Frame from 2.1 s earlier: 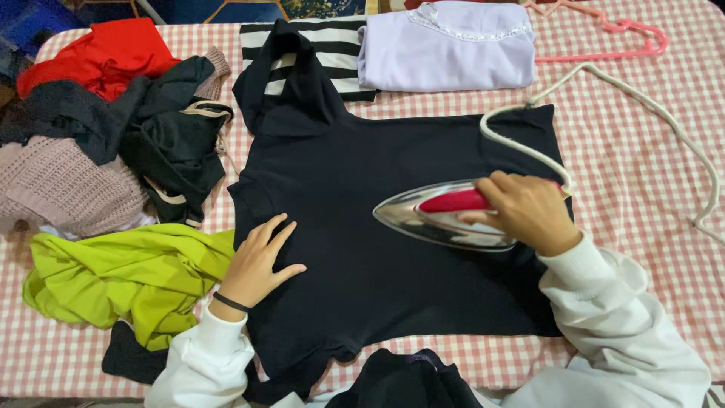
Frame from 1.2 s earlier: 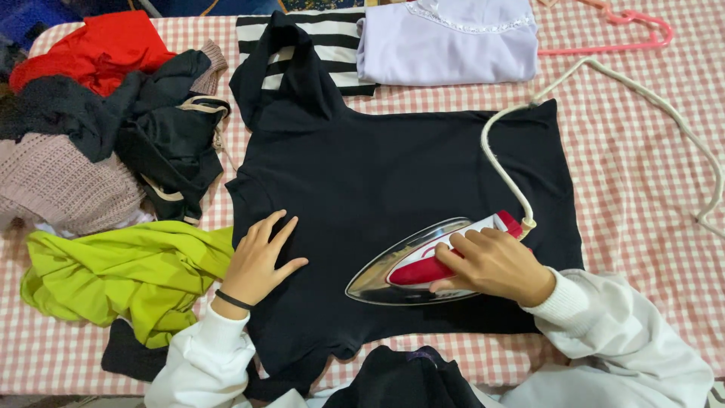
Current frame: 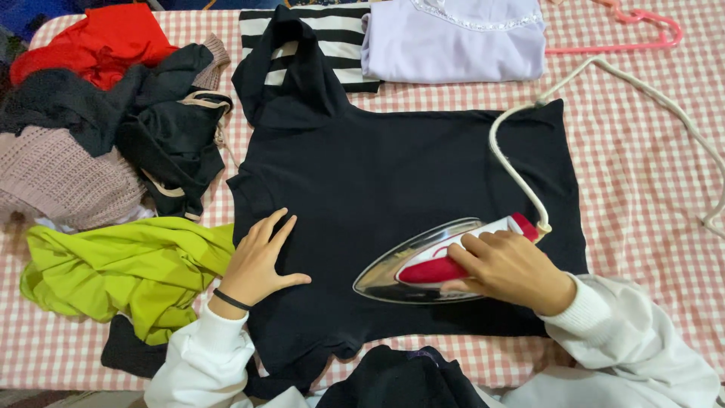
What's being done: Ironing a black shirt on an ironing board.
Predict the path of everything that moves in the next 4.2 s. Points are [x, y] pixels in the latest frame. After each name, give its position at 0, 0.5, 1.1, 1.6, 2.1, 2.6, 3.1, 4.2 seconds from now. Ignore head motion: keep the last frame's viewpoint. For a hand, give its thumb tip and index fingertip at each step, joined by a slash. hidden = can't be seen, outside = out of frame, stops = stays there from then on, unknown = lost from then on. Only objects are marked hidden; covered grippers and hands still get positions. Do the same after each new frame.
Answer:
red and white clothes iron: [445, 263] [491, 263] [444, 286] [488, 280] [456, 278] [449, 278] [449, 279] [515, 295]
left hand: [310, 282]/[294, 218] [307, 283]/[292, 217] [307, 283]/[292, 218] [295, 255]/[282, 214] [244, 239]/[237, 212] [238, 250]/[226, 255] [243, 256]/[247, 219] [321, 326]/[318, 234]
right hand: [446, 279]/[457, 251] [524, 281]/[514, 255] [458, 312]/[461, 275] [523, 296]/[518, 269] [486, 295]/[479, 264] [470, 294]/[476, 264] [471, 293]/[472, 259] [533, 313]/[543, 276]

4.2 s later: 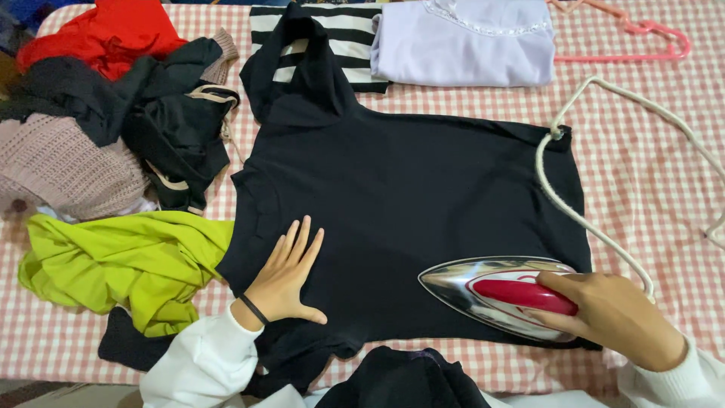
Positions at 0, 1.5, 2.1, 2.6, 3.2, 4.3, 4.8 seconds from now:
red and white clothes iron: [515, 297] [519, 183] [449, 216] [360, 194] [363, 223] [345, 243] [311, 259]
left hand: [321, 323]/[320, 231] [313, 298]/[294, 217] [292, 272]/[275, 217] [287, 284]/[267, 221] [257, 236]/[267, 219] [266, 222]/[273, 202] [266, 220]/[271, 203]
right hand: [533, 316]/[544, 279] [520, 159]/[564, 168] [451, 218]/[465, 195] [354, 190]/[367, 168] [366, 227]/[370, 200] [349, 254]/[349, 224] [309, 276]/[314, 244]

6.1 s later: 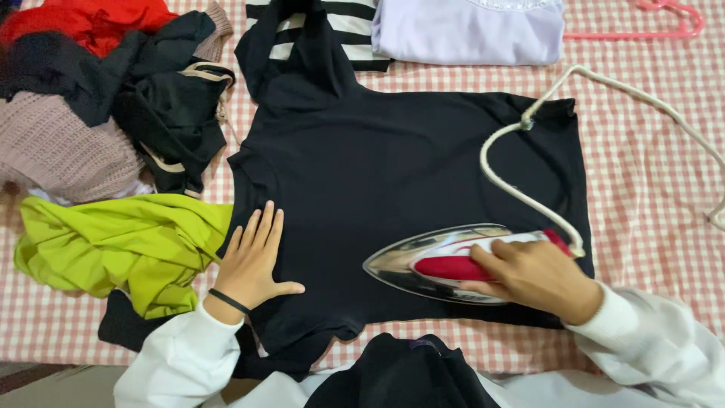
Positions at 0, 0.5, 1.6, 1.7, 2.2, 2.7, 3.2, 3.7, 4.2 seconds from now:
red and white clothes iron: [459, 265] [364, 229] [492, 225] [476, 228] [453, 175] [470, 180] [469, 157] [483, 199] [493, 152]
left hand: [300, 289]/[278, 212] [301, 293]/[267, 212] [330, 267]/[301, 202] [331, 267]/[303, 202] [332, 267]/[306, 202] [330, 260]/[306, 200] [325, 262]/[303, 201] stops
right hand: [464, 283]/[476, 249] [356, 238]/[374, 211] [503, 226]/[530, 207] [487, 234]/[505, 210] [455, 166]/[484, 155] [485, 178]/[499, 150] [472, 146]/[499, 129] [496, 198]/[516, 177] [495, 141]/[530, 134]

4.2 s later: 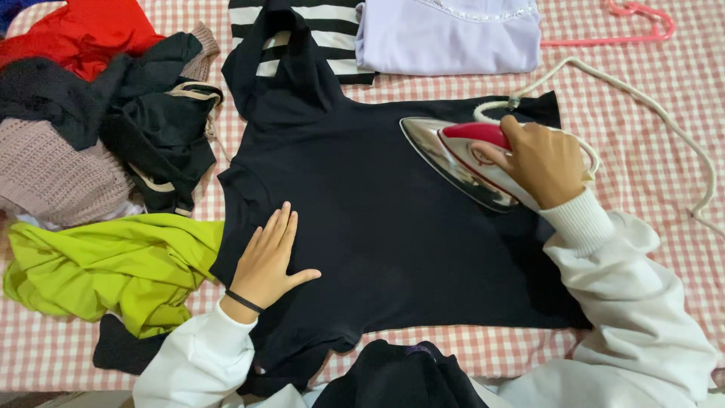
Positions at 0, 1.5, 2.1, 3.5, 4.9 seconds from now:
red and white clothes iron: [479, 159] [392, 178] [393, 177] [352, 155] [569, 160]
left hand: [318, 274]/[294, 214] [269, 127]/[256, 91] [270, 136]/[263, 98] [280, 214]/[245, 160] [277, 215]/[243, 160]
right hand: [480, 148]/[514, 140] [393, 177]/[407, 152] [391, 175]/[409, 151] [343, 146]/[365, 128] [582, 139]/[632, 154]

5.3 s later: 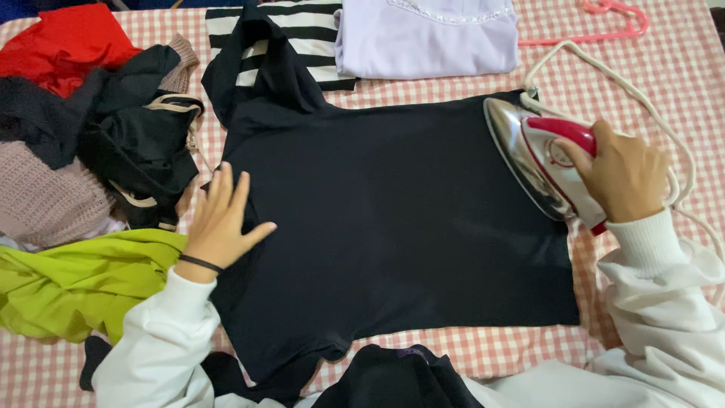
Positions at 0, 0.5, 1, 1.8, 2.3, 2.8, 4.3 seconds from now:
red and white clothes iron: [547, 159] [403, 217] [407, 195] [399, 249] [467, 262] [382, 256] [435, 210]
left hand: [270, 229]/[242, 175] [309, 274]/[274, 204] [304, 262]/[273, 205] [276, 222]/[273, 200] stops
right hand: [558, 139]/[605, 149] [402, 217]/[426, 194] [397, 206]/[419, 179] [407, 269]/[412, 234] [475, 277]/[497, 246] [383, 275]/[398, 243] [437, 222]/[458, 196]

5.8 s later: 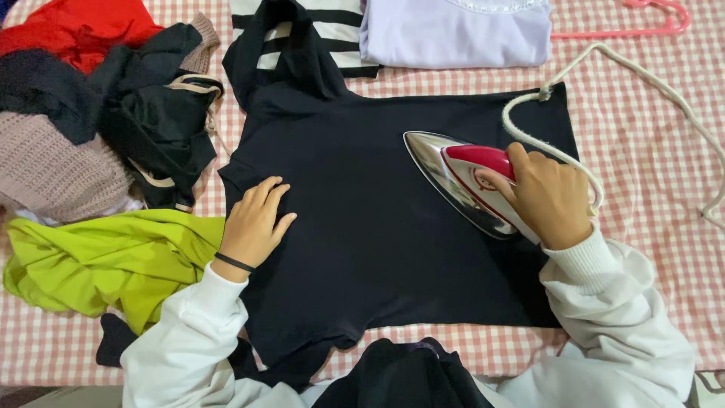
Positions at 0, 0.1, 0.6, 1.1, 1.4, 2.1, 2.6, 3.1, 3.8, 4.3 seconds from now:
red and white clothes iron: [478, 181] [477, 181] [460, 203] [459, 203] [459, 206] [447, 214] [507, 159] [448, 219] [496, 157] [498, 157]
right hand: [486, 173]/[518, 162] [486, 174]/[517, 163] [466, 202]/[491, 185] [466, 201]/[490, 184] [466, 203]/[491, 183] [455, 216]/[475, 193] [510, 143]/[557, 144] [459, 225]/[473, 200] [502, 143]/[542, 131] [506, 145]/[548, 134]

